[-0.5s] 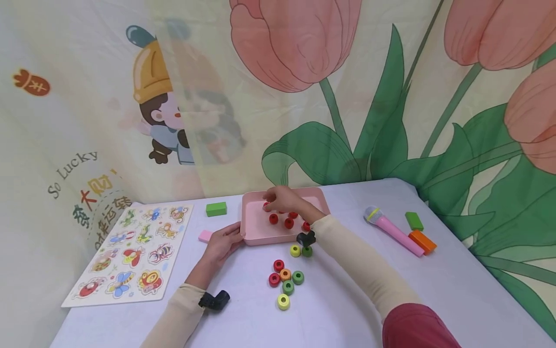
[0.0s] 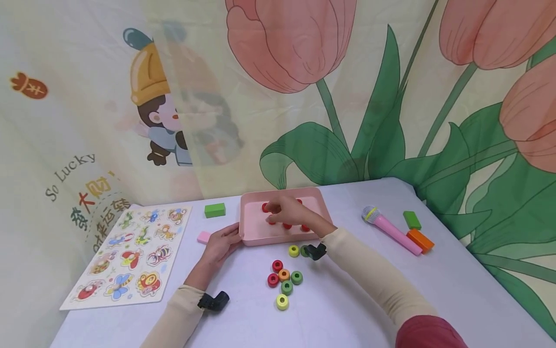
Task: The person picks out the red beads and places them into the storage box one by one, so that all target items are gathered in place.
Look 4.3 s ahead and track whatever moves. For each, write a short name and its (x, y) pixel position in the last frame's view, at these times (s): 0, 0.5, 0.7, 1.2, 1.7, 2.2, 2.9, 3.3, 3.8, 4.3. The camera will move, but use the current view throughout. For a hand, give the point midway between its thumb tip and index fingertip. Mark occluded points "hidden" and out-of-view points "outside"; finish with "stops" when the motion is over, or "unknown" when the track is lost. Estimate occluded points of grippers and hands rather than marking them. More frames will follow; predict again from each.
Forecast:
red bead: (277, 266) (277, 266) (277, 266) (277, 266) (276, 264) (274, 263) (272, 241) (268, 224) (259, 218) (257, 222)
right hand: (264, 215) (266, 232) (266, 239) (267, 257) (268, 268) (268, 270) (268, 246) (264, 228) (254, 218) (250, 219)

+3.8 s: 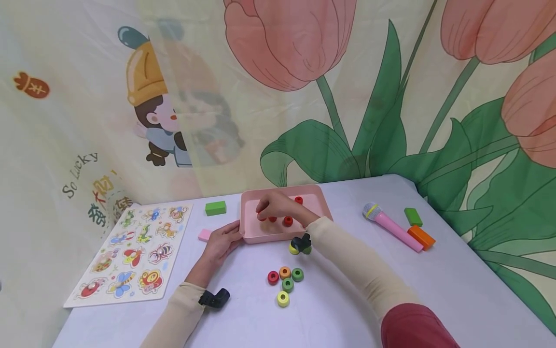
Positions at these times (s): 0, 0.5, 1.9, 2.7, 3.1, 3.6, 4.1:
red bead: (273, 277) (273, 277) (273, 277) (273, 277) (273, 268) (285, 225) (277, 225)
right hand: (255, 215) (250, 217) (261, 229) (268, 278) (269, 269) (281, 225) (274, 225)

